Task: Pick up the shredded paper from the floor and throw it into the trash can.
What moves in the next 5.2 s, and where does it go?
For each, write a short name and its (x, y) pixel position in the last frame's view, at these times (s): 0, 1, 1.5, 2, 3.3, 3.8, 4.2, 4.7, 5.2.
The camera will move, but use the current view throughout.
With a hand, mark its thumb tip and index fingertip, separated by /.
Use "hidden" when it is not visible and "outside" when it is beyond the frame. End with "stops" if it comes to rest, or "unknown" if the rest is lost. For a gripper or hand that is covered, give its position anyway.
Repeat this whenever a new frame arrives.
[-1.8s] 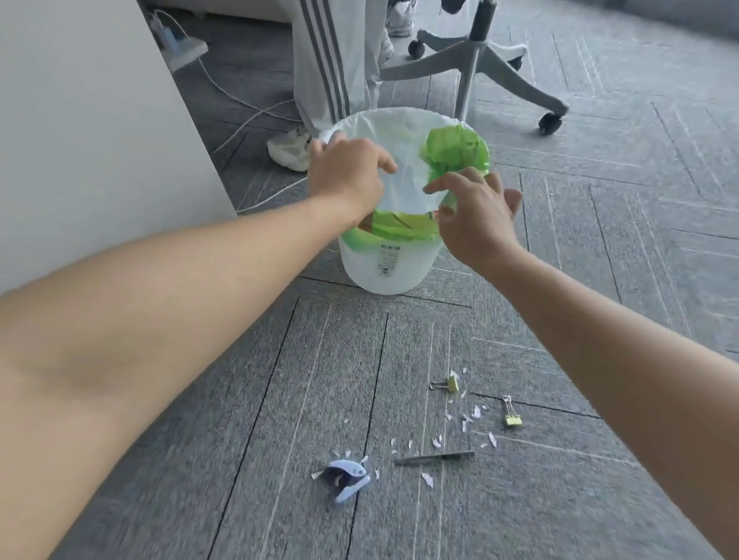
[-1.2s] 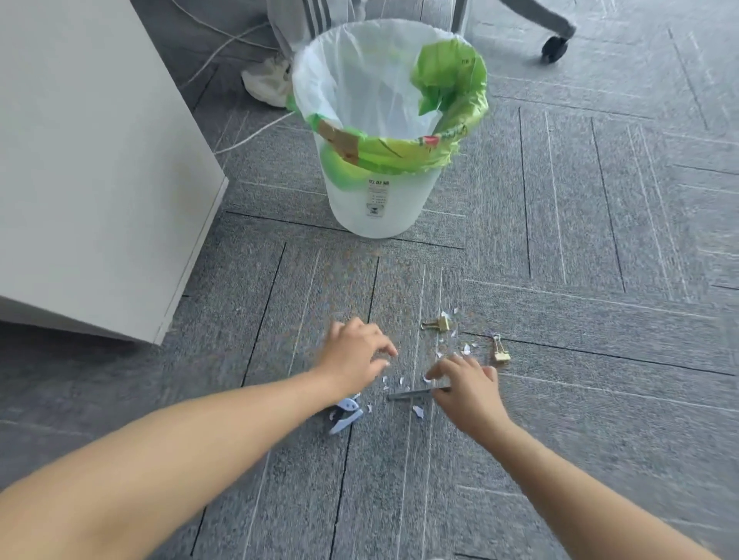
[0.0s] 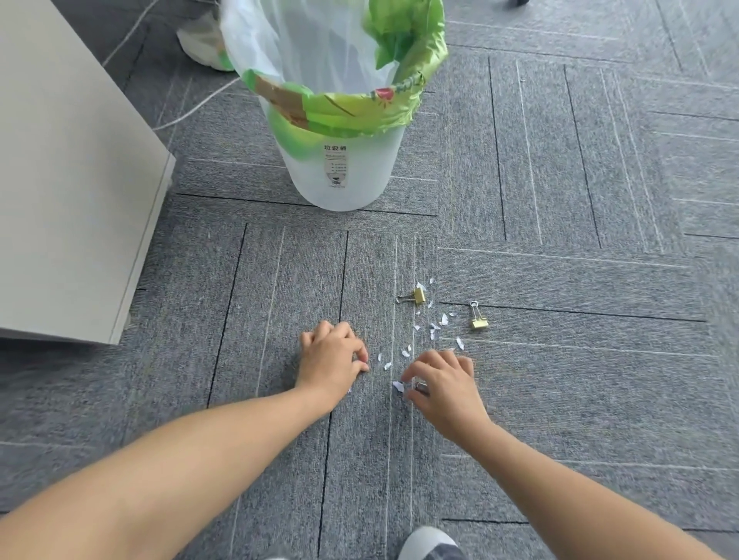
white shredded paper scraps: (421, 344) (398, 369) (397, 371) (392, 361) (423, 349) (419, 339) (420, 340) (410, 337) (444, 334)
left hand: (375, 363)/(366, 361) (378, 364)/(360, 355) (370, 356)/(362, 359) (387, 355)/(378, 353) (397, 346)/(393, 345) (415, 349)/(406, 343) (414, 349)/(408, 344) (387, 337)/(382, 338) (421, 326)/(416, 325)
right hand: (401, 391)/(401, 378) (392, 383)/(396, 371) (394, 382)/(395, 374) (394, 379)/(397, 378) (421, 358)/(424, 355) (417, 348)/(422, 348) (419, 352)/(423, 351) (408, 347)/(411, 343) (446, 348)/(447, 344)

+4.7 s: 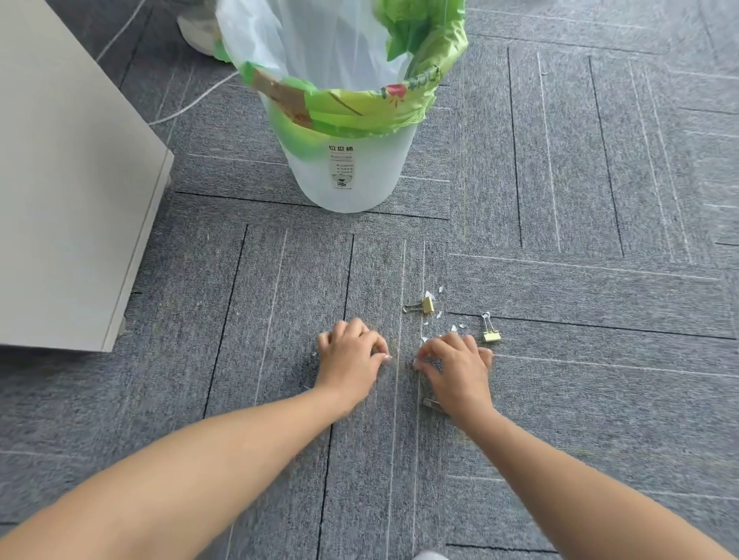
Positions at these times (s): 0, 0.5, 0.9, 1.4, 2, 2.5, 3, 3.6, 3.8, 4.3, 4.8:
white shredded paper scraps: (418, 363) (454, 361) (442, 346) (440, 342) (441, 341) (440, 265) (383, 44) hidden hidden hidden hidden
left hand: (392, 349)/(387, 351) (428, 339)/(423, 337) (432, 335)/(427, 327) (432, 336)/(423, 328) (431, 337)/(425, 334) (417, 279)/(409, 277) (326, 24)/(336, 31) (318, 29)/outside (434, 147)/(443, 136) (426, 279)/(424, 281) (440, 291)/(435, 283)
right hand: (414, 361)/(417, 356) (455, 362)/(455, 357) (437, 345)/(447, 341) (436, 340)/(444, 332) (439, 333)/(443, 335) (436, 263)/(439, 259) (388, 33)/(378, 26) (442, 82)/(428, 67) (470, 185)/(464, 174) (466, 285)/(461, 281) (449, 282)/(448, 282)

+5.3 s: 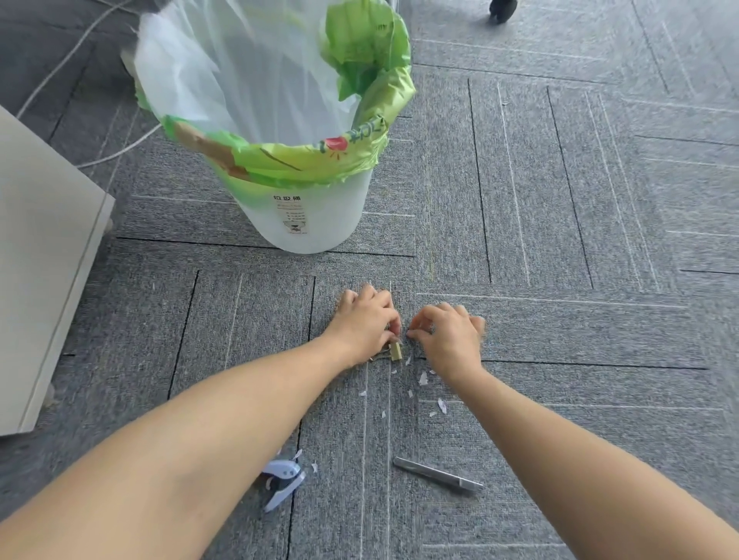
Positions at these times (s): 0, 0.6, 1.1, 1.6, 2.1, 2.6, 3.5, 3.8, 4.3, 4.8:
light blue staple remover: (283, 481) (283, 481) (283, 481) (283, 481) (283, 481) (283, 481) (270, 493) (266, 492) (206, 446) (184, 448)
white shredded paper bits: (423, 378) (424, 379) (423, 382) (425, 384) (388, 217) (296, 100) hidden hidden hidden hidden
small white paper shreds: hidden hidden hidden hidden hidden hidden hidden hidden (265, 471) (243, 481)
left hand: (403, 335)/(399, 333) (396, 366)/(392, 362) (399, 375)/(396, 365) (396, 374)/(394, 372) (336, 261)/(334, 257) (235, 84)/(230, 84) (291, 516)/(280, 453) (278, 496)/(272, 455) (231, 445)/(212, 403) (248, 482)/(239, 471)
right hand: (407, 327)/(414, 324) (428, 374)/(430, 374) (422, 381)/(427, 373) (420, 379)/(423, 377) (391, 221)/(394, 220) (292, 87)/(306, 86) (324, 443)/(317, 436) (316, 470)/(313, 463) (303, 473)/(311, 459) (294, 458)/(298, 446)

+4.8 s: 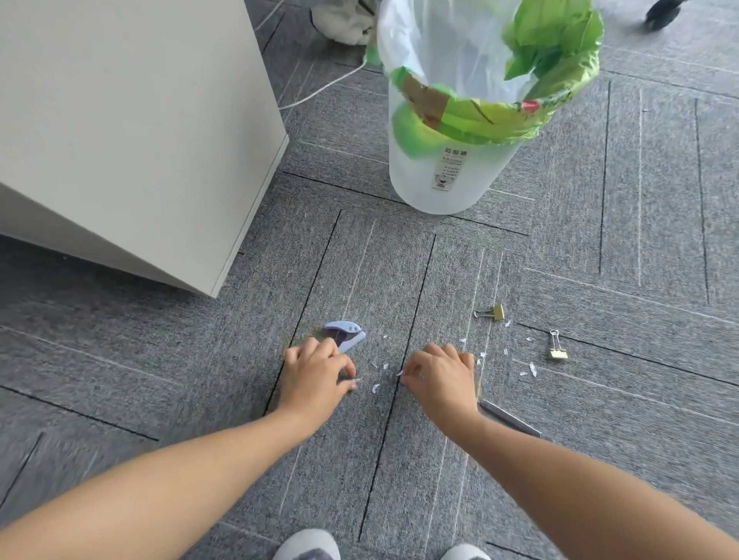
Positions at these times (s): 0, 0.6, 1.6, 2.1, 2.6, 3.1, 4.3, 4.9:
small white paper shreds: (357, 380) (372, 368) (375, 386) (378, 387) (378, 364) (386, 334) hidden (462, 349)
left hand: (364, 380)/(356, 370) (367, 369)/(367, 366) (373, 389)/(372, 384) (377, 387)/(380, 387) (376, 362)/(380, 362) (387, 329)/(389, 328) (382, 332)/(388, 336) (473, 347)/(467, 341)
right hand: (400, 374)/(404, 366) (401, 362)/(400, 361) (385, 362)/(388, 353) (401, 357)/(401, 355) (423, 359)/(426, 360) (452, 365)/(454, 366) (481, 358)/(481, 358) (480, 357)/(487, 346)

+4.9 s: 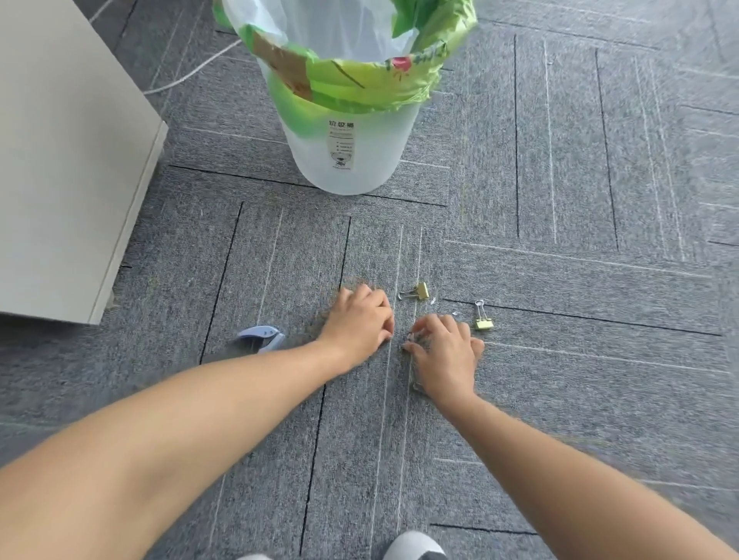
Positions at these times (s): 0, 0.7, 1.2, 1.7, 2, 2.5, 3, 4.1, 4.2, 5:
yellow binder clip: (419, 291) (419, 291) (419, 291) (419, 291) (419, 291) (419, 291) (419, 291) (413, 273) (409, 271) (402, 268)
yellow binder clip: (483, 322) (483, 322) (483, 322) (483, 322) (483, 322) (483, 322) (483, 322) (508, 318) (512, 320) (468, 321)
small white paper shreds: (389, 335) (393, 332) (391, 333) (387, 327) (376, 212) hidden hidden hidden hidden hidden
left hand: (398, 332)/(392, 326) (400, 331)/(391, 321) (397, 329)/(389, 325) (394, 322)/(387, 321) (381, 210)/(372, 204) outside outside (407, 279)/(419, 268) (404, 277)/(416, 265) (460, 310)/(461, 300)
right hand: (407, 340)/(412, 328) (406, 338)/(410, 337) (407, 337)/(407, 333) (417, 331)/(422, 335) (402, 207)/(412, 207) outside (450, 42)/outside (500, 317)/(512, 313) (502, 319)/(514, 316) (460, 326)/(469, 319)

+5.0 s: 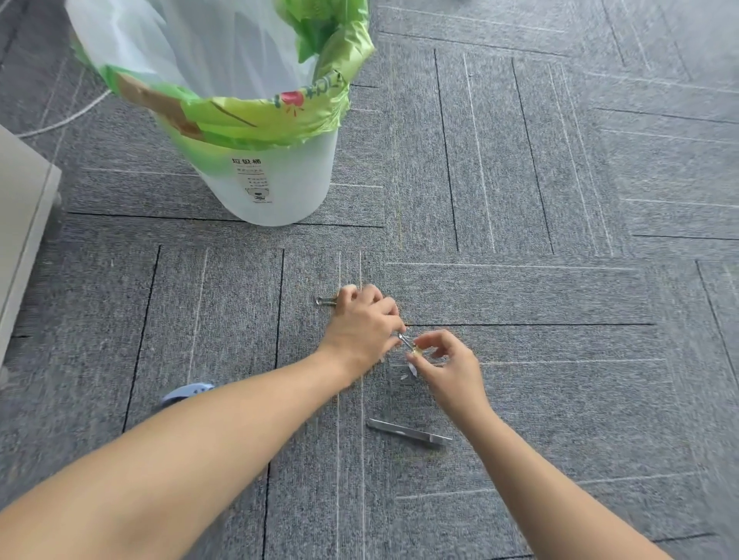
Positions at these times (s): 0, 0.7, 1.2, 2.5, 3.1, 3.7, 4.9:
yellow binder clip: (415, 348) (432, 353) (428, 358) hidden hidden hidden hidden
left hand: (405, 337)/(405, 326) (416, 335)/(410, 338) (408, 337)/(403, 342) (392, 357)/(383, 349) (393, 358)/(386, 351) (385, 338)/(381, 338) (385, 326)/(379, 321)
right hand: (406, 354)/(415, 345) (423, 359)/(429, 347) (425, 361)/(428, 350) (410, 370)/(405, 355) (411, 377)/(412, 378) (402, 378)/(405, 376) (395, 339)/(406, 334)

